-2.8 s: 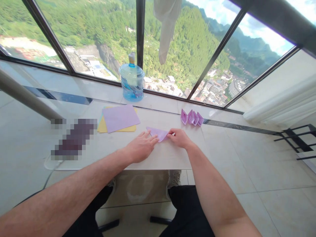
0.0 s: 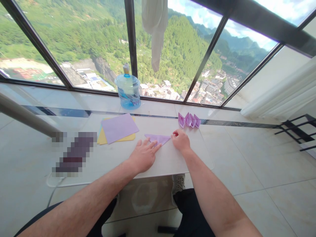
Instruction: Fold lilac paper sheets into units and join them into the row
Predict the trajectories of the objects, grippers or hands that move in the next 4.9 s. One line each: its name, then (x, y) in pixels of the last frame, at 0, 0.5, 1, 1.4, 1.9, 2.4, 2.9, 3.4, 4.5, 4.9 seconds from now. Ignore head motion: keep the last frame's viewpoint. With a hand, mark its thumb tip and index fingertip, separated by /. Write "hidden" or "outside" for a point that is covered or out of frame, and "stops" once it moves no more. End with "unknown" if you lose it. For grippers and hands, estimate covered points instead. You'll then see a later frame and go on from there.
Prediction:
folded lilac paper sheet: (159, 139) (158, 140) (157, 143) (157, 143) (157, 146) (159, 148) (159, 148) (158, 149) (157, 146) (157, 146)
left hand: (153, 153)/(162, 145) (154, 154)/(161, 147) (154, 145)/(153, 142) (154, 146)/(153, 139) (151, 140)/(153, 141) (153, 144)/(155, 143) (153, 145)/(157, 143) (154, 144)/(157, 144) (151, 144)/(152, 141) (150, 144)/(150, 142)
right hand: (173, 135)/(173, 135) (163, 142)/(166, 140) (160, 146)/(161, 143) (161, 144)/(158, 137) (162, 141)/(160, 141) (163, 142)/(162, 142) (167, 143)/(165, 142) (164, 144)/(160, 144) stops

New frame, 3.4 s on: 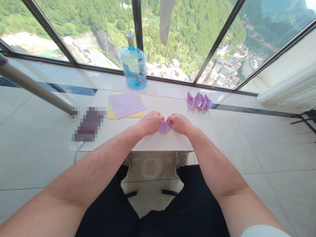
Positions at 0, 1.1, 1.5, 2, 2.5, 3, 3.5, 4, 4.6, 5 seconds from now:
left hand: (160, 122)/(163, 122) (157, 122)/(158, 120) (157, 122)/(156, 120) (158, 122)/(160, 122) (159, 124)/(160, 123) (157, 125)/(161, 125) (163, 134)/(162, 126) (163, 132)/(161, 126) (163, 130)/(163, 123) (163, 130)/(163, 123)

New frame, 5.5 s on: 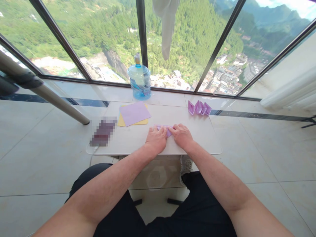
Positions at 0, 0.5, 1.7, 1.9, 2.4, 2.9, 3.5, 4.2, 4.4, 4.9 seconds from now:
folded lilac paper sheet: (168, 131) (169, 131) (168, 126) (163, 119) (163, 130) (166, 126) stops
left hand: (166, 136)/(167, 128) (167, 136)/(167, 128) (166, 128)/(168, 124) (165, 117)/(165, 119) (162, 125)/(159, 123) (162, 123)/(161, 120) (159, 120)/(159, 119) (163, 121)/(160, 119) (165, 122)/(162, 120) (165, 120)/(160, 118)
right hand: (173, 133)/(168, 128) (181, 133)/(177, 129) (168, 119)/(169, 120) (171, 114)/(170, 114) (171, 127)/(171, 127) (172, 122)/(171, 121) (175, 123)/(172, 119) (171, 121)/(170, 117) (169, 124)/(168, 123) (170, 123)/(170, 124)

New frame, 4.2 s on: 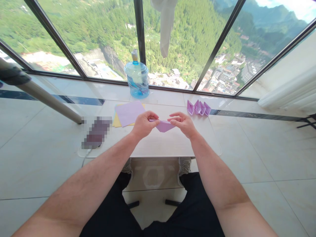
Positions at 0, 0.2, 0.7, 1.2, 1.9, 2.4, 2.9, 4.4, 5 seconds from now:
folded lilac paper sheet: (164, 126) (165, 127) (165, 126) (165, 126) (165, 125) (163, 128) (162, 127) (162, 131) (160, 133)
left hand: (161, 122)/(158, 119) (163, 123)/(160, 121) (162, 121)/(158, 119) (160, 120)/(158, 120) (161, 119)/(157, 120) (161, 124)/(159, 125) (160, 124)/(160, 126) (165, 125)/(163, 127) (166, 126)/(164, 127)
right hand: (170, 122)/(169, 117) (167, 124)/(167, 124) (169, 124)/(168, 125) (169, 124)/(168, 125) (169, 125)/(168, 125) (168, 127)/(167, 128) (165, 127)/(165, 127) (169, 124)/(167, 123) (168, 123)/(168, 124)

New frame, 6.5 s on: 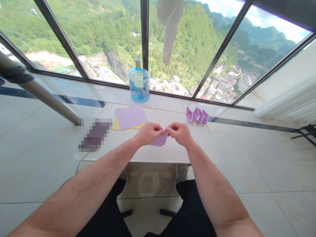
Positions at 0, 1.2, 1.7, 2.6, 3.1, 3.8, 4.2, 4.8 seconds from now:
folded lilac paper sheet: (160, 140) (165, 135) (163, 139) (162, 130) (165, 131) (160, 131) (158, 132) (155, 135)
left hand: (167, 131)/(163, 135) (161, 133)/(158, 136) (161, 140)/(161, 142) (165, 129)/(160, 123) (165, 131)/(165, 124) (158, 129)/(162, 123) (158, 127)/(162, 123) (160, 127)/(158, 123)
right hand: (166, 130)/(167, 131) (170, 128)/(172, 130) (171, 130)/(172, 131) (162, 132)/(165, 130) (168, 128)/(166, 128) (166, 128)/(164, 125) (163, 129)/(159, 129) (160, 134)/(154, 135)

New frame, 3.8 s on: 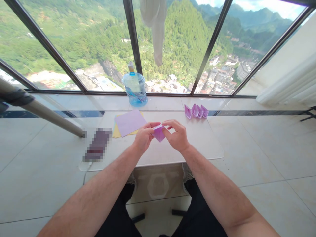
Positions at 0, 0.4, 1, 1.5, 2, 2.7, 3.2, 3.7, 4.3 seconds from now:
folded lilac paper sheet: (159, 133) (157, 134) (154, 137) (153, 136) (152, 136) (156, 134) (155, 133) (163, 130) (166, 125)
left hand: (157, 132)/(160, 125) (156, 129)/(160, 125) (158, 129)/(157, 125) (157, 131)/(155, 123) (156, 129)/(154, 124) (157, 129)/(158, 126) (156, 131)/(156, 128) (162, 132)/(160, 119) (165, 133)/(166, 126)
right hand: (164, 129)/(161, 126) (161, 131)/(157, 131) (158, 136)/(153, 138) (157, 137)/(152, 139) (156, 138)/(152, 140) (162, 132)/(158, 134) (161, 136)/(155, 133) (165, 126)/(166, 129) (163, 131)/(161, 132)

